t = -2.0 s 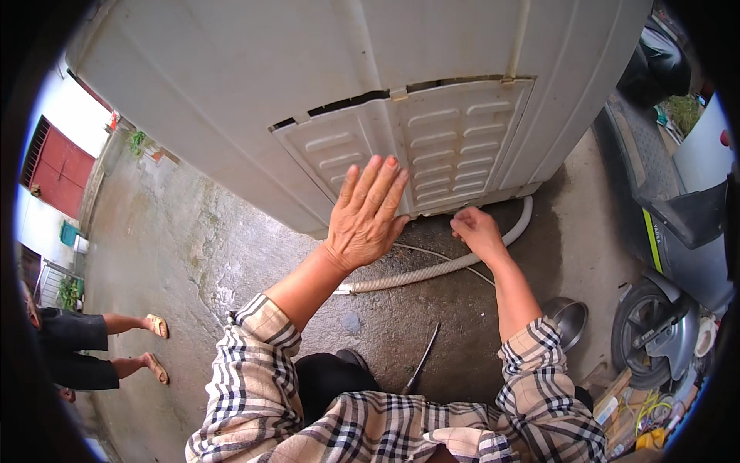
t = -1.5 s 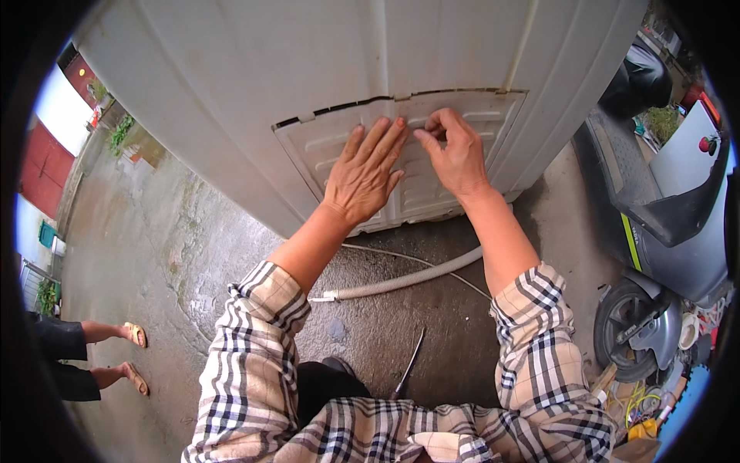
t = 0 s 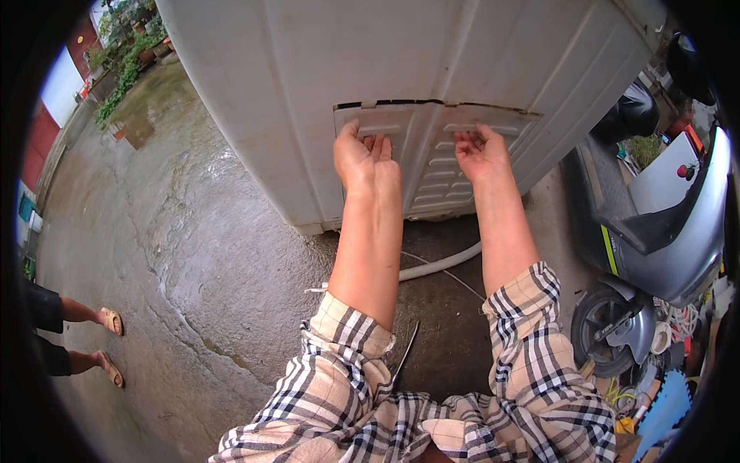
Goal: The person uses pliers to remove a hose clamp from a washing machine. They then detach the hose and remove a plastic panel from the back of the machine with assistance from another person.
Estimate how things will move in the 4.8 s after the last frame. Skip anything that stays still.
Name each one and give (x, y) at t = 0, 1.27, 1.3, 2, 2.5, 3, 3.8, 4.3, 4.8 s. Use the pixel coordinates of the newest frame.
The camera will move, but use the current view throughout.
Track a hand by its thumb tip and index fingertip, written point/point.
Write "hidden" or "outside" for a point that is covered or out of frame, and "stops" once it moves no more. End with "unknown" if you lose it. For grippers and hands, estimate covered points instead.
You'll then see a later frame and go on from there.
white louvered plastic panel: (425, 156) (368, 180) (377, 180) (361, 177) stops
left hand: (351, 124)/(362, 130) (365, 134)/(368, 131) (376, 131)/(376, 128) (452, 240)/(464, 219) (434, 368)/(432, 360) (423, 338)/(410, 338) (485, 404)/(478, 403) (538, 458)/(533, 452) outside
right hand: (474, 123)/(473, 130) (442, 203)/(440, 199) (451, 208)/(449, 204) (480, 389)/(482, 376) (411, 395)/(408, 395) (410, 351)/(405, 348) (559, 385)/(565, 367) (568, 457)/(571, 452) outside/(548, 462)

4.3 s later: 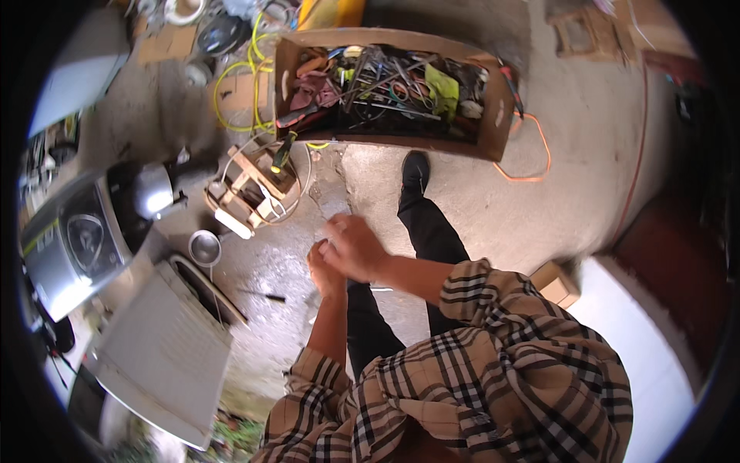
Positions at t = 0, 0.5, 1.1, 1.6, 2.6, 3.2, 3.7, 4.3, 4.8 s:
large green and yellow screwdriver: (283, 152) (283, 152) (282, 150) (416, 128) (349, 35) (364, 45) (388, 70) (339, 42) (395, 61)
gray and red screwdriver: (301, 117) (301, 117) (301, 117) (301, 117) (301, 117) (320, 126) (340, 140) (344, 138) (364, 151)
pink rag: (312, 90) (312, 90) (312, 90) (312, 90) (312, 90) (319, 112) (332, 123) (336, 123) (351, 126)
small green-handled screwdriver: hidden hidden hidden hidden hidden hidden (329, 137) (336, 130) (358, 141)
bunch of wooden-handled tools: (314, 64) (314, 64) (314, 64) (314, 64) (314, 64) (327, 70) (334, 77) (348, 96) (353, 92)
left hand: (335, 248)/(329, 240) (414, 245)/(416, 245) (395, 269)/(399, 267) (436, 205)/(439, 206) (341, 87)/(337, 85) (342, 87)/(341, 87) (355, 92)/(340, 77) (368, 96)/(366, 96) (375, 98)/(364, 96)
right hand: (328, 247)/(326, 231) (393, 159)/(393, 152) (282, 151)/(290, 135) (446, 146)/(427, 134) (348, 41)/(352, 40) (366, 49)/(366, 53) (393, 72)/(390, 73) (340, 38)/(340, 44) (390, 59)/(391, 65)

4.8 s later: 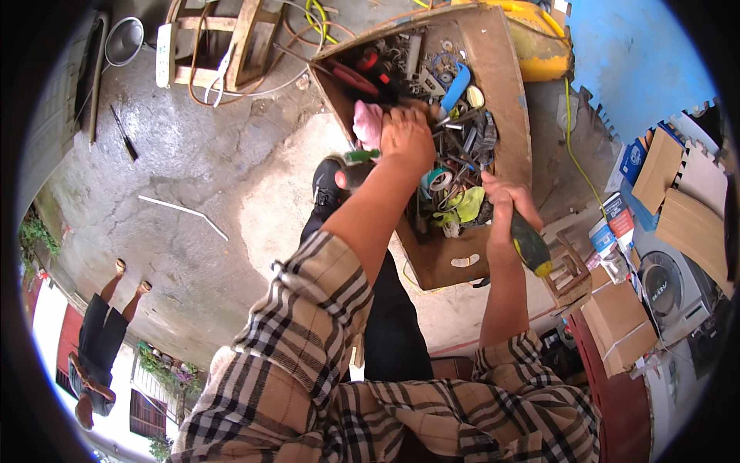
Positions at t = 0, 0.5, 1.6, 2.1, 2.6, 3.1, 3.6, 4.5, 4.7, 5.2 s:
large green and yellow screwdriver: (518, 229) (544, 199) (526, 161) (514, 169) (532, 130) (527, 144) (548, 142) (520, 126) (518, 134) (530, 162)
pink rag: (369, 123) (370, 122) hidden (375, 122) (376, 120) (377, 120) (377, 119) (385, 124) stops
right hand: (503, 188)/(494, 187) (517, 155)/(509, 156) (498, 116)/(487, 114) (481, 131)/(475, 128) (500, 97)/(490, 91) (501, 101)/(489, 98) (527, 108)/(520, 107) (487, 93)/(484, 88) (475, 100)/(472, 96) (493, 113)/(486, 118)

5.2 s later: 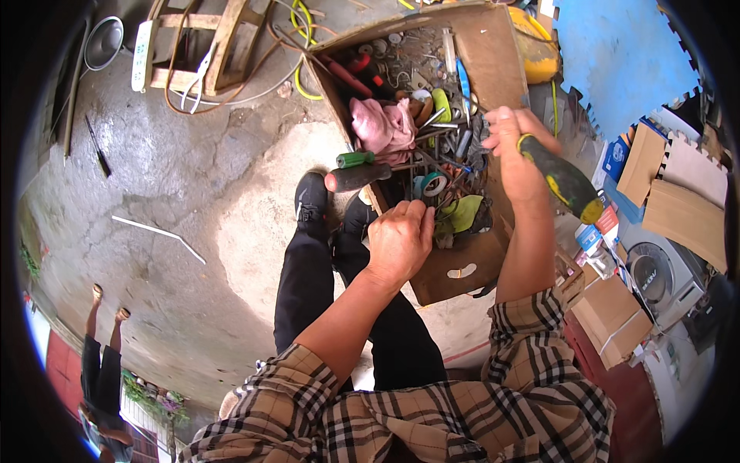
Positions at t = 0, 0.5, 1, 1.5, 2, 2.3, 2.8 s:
large green and yellow screwdriver: (541, 161) (558, 200) (551, 202) (537, 210) (548, 194) (544, 184) (560, 186)
blue utility knife: (464, 83) (464, 83) (464, 83) (409, 72) stops
right hand: (502, 112)/(493, 118) (525, 145)/(511, 149) (534, 140)/(518, 139) (515, 146)/(500, 147) (529, 138)/(511, 139) (524, 128)/(506, 129) (541, 131)/(519, 130)

